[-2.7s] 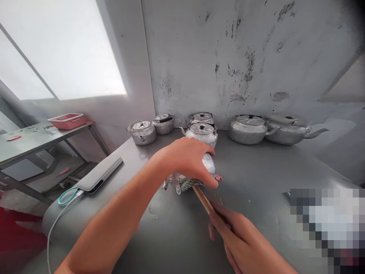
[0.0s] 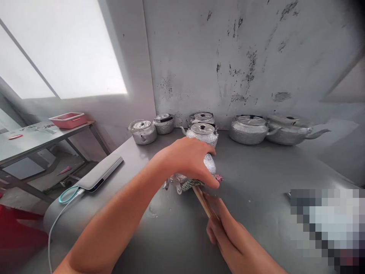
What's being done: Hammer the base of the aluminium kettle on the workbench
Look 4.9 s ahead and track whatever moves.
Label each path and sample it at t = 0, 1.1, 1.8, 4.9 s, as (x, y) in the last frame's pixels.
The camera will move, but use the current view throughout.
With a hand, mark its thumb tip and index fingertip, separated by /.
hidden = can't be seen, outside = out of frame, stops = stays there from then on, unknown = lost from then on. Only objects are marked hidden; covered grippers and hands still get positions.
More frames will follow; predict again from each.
aluminium kettle with cord-wrapped handle: (194, 170) (194, 171) (193, 170) (182, 171)
wooden-handled hammer: (209, 212) (210, 213) (212, 211) (210, 231)
left hand: (219, 184)/(216, 157) (219, 184)/(215, 156) (219, 180)/(214, 154) (190, 170)/(187, 170)

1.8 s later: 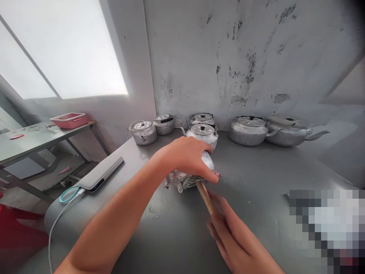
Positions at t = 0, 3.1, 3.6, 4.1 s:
aluminium kettle with cord-wrapped handle: (193, 170) (181, 171) stops
wooden-handled hammer: (212, 211) (209, 231) stops
left hand: (219, 181)/(213, 154) (190, 171)/(186, 171) (190, 173)/(186, 173) (183, 146)/(178, 139)

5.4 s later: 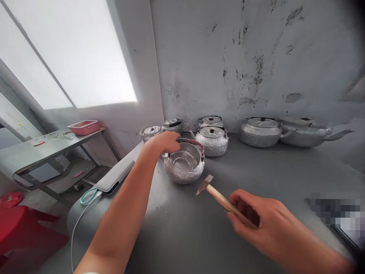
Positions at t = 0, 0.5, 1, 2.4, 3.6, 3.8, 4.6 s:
aluminium kettle with cord-wrapped handle: (184, 163) (188, 163) (194, 174) (209, 175) stops
wooden-handled hammer: (227, 204) (229, 196) (226, 200) (229, 214) (238, 223) (236, 223) (234, 223)
left hand: (176, 148)/(180, 142) (197, 145)/(189, 142) (217, 166)/(206, 143) (237, 205)/(230, 159) (234, 206)/(222, 163) stops
right hand: (232, 213)/(236, 218) (229, 201)/(229, 205) (228, 205)/(232, 218) (225, 204)/(226, 225) (228, 205)/(228, 228) (227, 206)/(219, 216) (227, 208)/(223, 224)

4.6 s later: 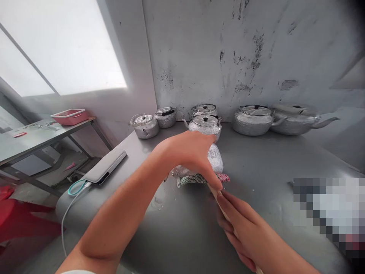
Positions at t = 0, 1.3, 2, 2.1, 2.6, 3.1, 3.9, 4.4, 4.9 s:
left hand: (220, 192)/(215, 149) (222, 192)/(208, 157) (222, 193)/(208, 159) (222, 193)/(208, 159) (222, 194)/(209, 158) (222, 195)/(209, 158) (222, 194)/(210, 155) stops
right hand: (215, 193)/(211, 208) (214, 196)/(208, 213) (212, 192)/(205, 205) (214, 191)/(207, 205) (214, 194)/(206, 202) (214, 195)/(207, 201) (216, 193)/(208, 201) (214, 199)/(207, 213) (212, 195)/(208, 212)

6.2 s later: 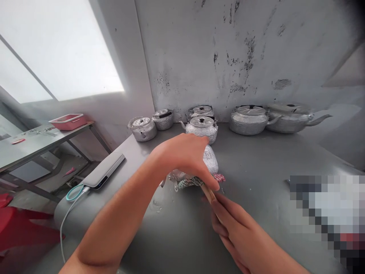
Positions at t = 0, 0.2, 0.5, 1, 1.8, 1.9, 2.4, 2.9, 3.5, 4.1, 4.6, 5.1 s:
wooden-handled hammer: (213, 202) (214, 202) (211, 203) (211, 202) (212, 201) (213, 201) (214, 207) (214, 210) (215, 202) (215, 208) (217, 207) (214, 204)
left hand: (219, 193)/(206, 155) (218, 193)/(205, 156) (218, 193)/(205, 156) (218, 193)/(205, 156) (218, 190)/(202, 156) (216, 188)/(201, 156) (212, 185)/(201, 159) (218, 191)/(202, 161) stops
right hand: (210, 197)/(203, 204) (211, 196)/(204, 209) (211, 197)/(204, 209) (211, 196)/(205, 210) (207, 197)/(202, 208) (204, 200)/(200, 206) (197, 193)/(195, 201) (197, 189)/(203, 202) (202, 194)/(207, 209) (205, 194)/(201, 208) (206, 192)/(201, 198) (206, 194)/(201, 201)

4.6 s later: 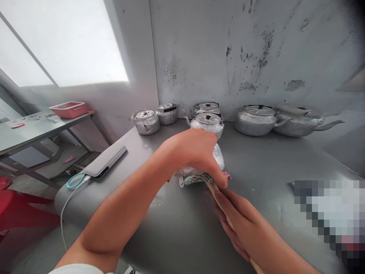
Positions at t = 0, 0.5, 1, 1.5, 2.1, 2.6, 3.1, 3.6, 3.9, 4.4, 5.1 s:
aluminium kettle with cord-wrapped handle: (201, 161) (201, 161) (201, 162) (201, 162) (200, 161) (197, 157) (197, 156) (197, 156) (196, 156) (195, 156) (201, 158)
wooden-handled hammer: (221, 205) (218, 201) (215, 200) (224, 205) (221, 202) (222, 206) (223, 199) (217, 196) (217, 196) (219, 195) (228, 198)
left hand: (226, 187)/(207, 160) (225, 187)/(209, 159) (226, 187)/(208, 159) (225, 186)/(208, 159) (223, 189)/(208, 157) (216, 182)/(207, 151) (216, 182)/(207, 151) (216, 182)/(208, 151) (215, 182)/(208, 153) (218, 185)/(212, 160) (219, 186)/(212, 158)
right hand: (211, 189)/(204, 195) (211, 191)/(204, 197) (211, 191)/(205, 197) (219, 189)/(211, 198) (218, 199)/(211, 191) (213, 194)/(207, 207) (219, 197)/(215, 197) (215, 197)/(213, 204) (215, 196)/(218, 213) (215, 193)/(231, 212) (224, 199)/(235, 222)

